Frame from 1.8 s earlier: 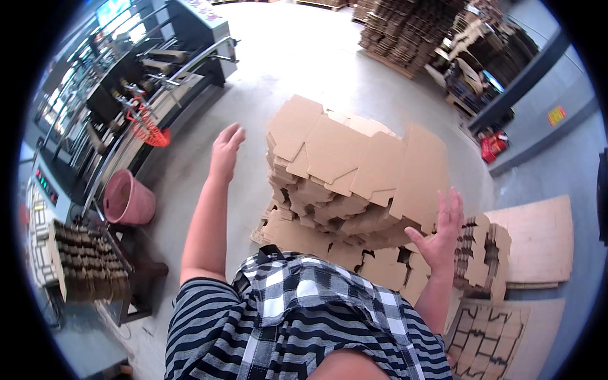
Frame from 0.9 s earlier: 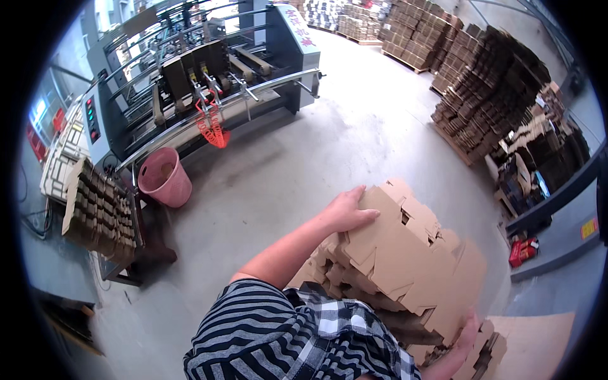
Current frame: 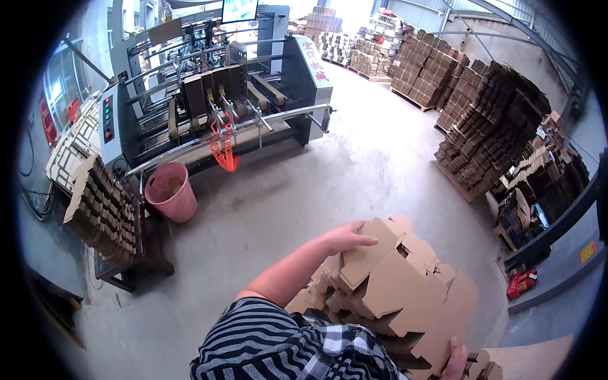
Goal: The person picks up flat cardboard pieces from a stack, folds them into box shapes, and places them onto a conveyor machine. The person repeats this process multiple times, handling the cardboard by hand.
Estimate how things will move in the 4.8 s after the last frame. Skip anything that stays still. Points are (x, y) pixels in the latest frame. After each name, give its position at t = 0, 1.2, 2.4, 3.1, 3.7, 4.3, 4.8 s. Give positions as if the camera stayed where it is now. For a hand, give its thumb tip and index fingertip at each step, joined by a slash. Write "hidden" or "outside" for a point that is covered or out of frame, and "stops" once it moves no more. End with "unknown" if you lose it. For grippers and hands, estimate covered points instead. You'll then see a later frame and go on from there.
bundle of flat brown cardboard blanks: (409, 290) (410, 290) (435, 286) (421, 292) (422, 296) stops
left hand: (376, 242)/(373, 230) (379, 243)/(373, 235) (383, 235)/(385, 185) (366, 267)/(372, 206) (367, 267)/(373, 207) (369, 264)/(378, 208) (367, 269)/(378, 214)
right hand: (453, 340)/(451, 337) (463, 341)/(458, 336) (481, 355)/(478, 344) (460, 358)/(460, 349) (455, 365)/(455, 356) (459, 358)/(463, 348) (457, 355)/(464, 344)

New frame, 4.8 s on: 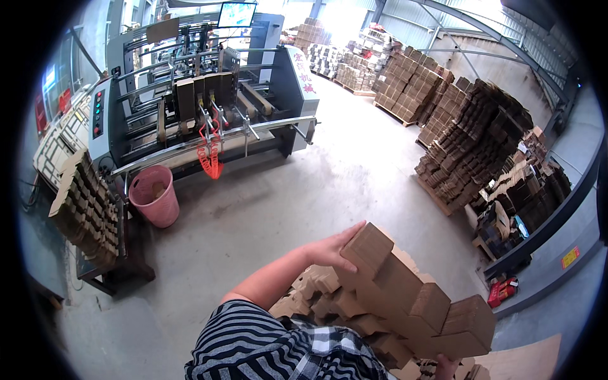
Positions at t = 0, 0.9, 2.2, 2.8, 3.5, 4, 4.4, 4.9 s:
left hand: (354, 273)/(364, 221) (348, 274)/(359, 224) (338, 264)/(351, 223) (344, 263)/(354, 216) (394, 319)/(421, 271) (399, 320)/(420, 268) (397, 314)/(417, 267) (391, 315)/(417, 268)
right hand: (443, 355)/(449, 345) (435, 362)/(448, 348) (424, 357)/(443, 342) (430, 355)/(449, 338) (431, 354)/(448, 337) (428, 354)/(445, 337) (427, 350)/(445, 332) (453, 354)/(495, 323)

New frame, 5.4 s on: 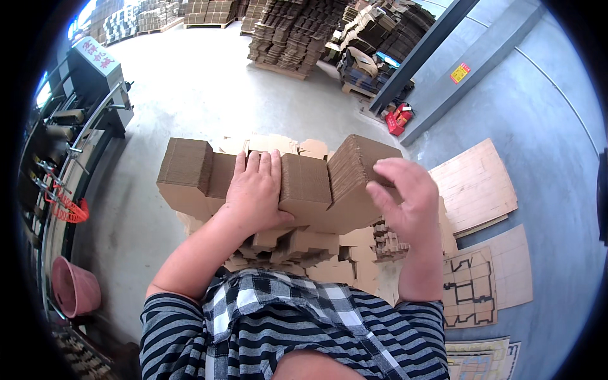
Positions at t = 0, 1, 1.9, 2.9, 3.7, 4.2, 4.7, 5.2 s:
right hand: (370, 189)/(382, 170) (364, 154)/(375, 161) (367, 147)/(378, 152) (384, 122)/(396, 128) (400, 123)/(406, 127) (361, 161)/(363, 157) (386, 128)/(388, 127) (394, 144)/(396, 145)

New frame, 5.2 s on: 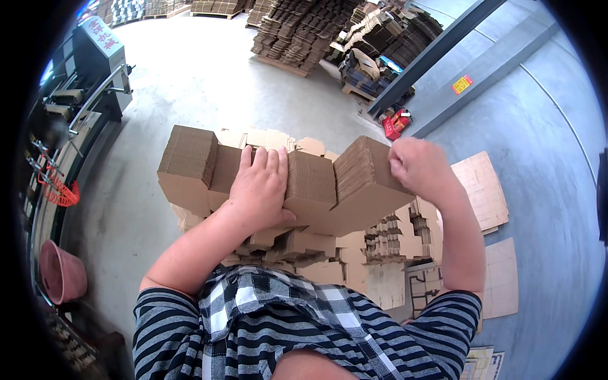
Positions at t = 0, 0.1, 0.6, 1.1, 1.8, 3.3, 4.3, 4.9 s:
right hand: (400, 152)/(403, 154) (419, 138)/(420, 140) (383, 163)/(389, 169) (394, 144)/(398, 148) (390, 158)/(396, 159) (381, 200)/(375, 150) (382, 164)/(378, 155) (418, 135)/(423, 136)

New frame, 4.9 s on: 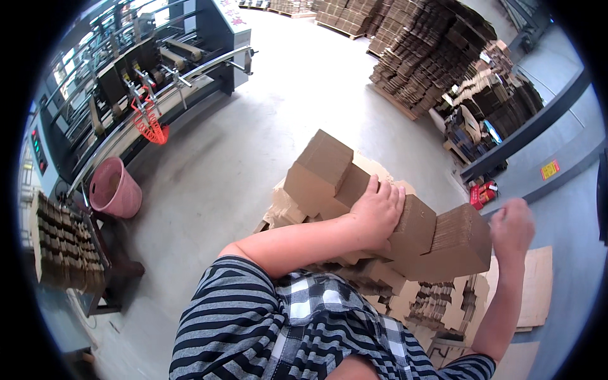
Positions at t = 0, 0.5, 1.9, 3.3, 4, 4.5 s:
left hand: (385, 242)/(399, 188) (386, 243)/(401, 188) (382, 243)/(401, 188) (390, 251)/(410, 200) (378, 242)/(400, 187) (386, 239)/(398, 183)
right hand: (503, 210)/(507, 211) (446, 257)/(475, 200) (437, 274)/(457, 248) (417, 268)/(434, 250) stops

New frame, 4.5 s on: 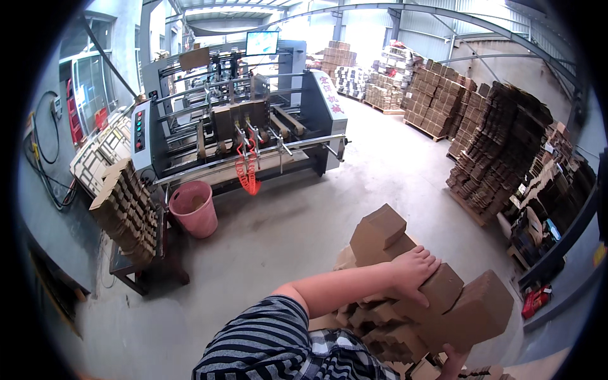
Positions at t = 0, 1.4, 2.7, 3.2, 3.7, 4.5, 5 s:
left hand: (419, 305)/(439, 258) (419, 305)/(436, 262) (421, 309)/(439, 258) (420, 309)/(439, 257) (417, 308)/(439, 257) (404, 297)/(439, 255) (399, 290)/(429, 254)

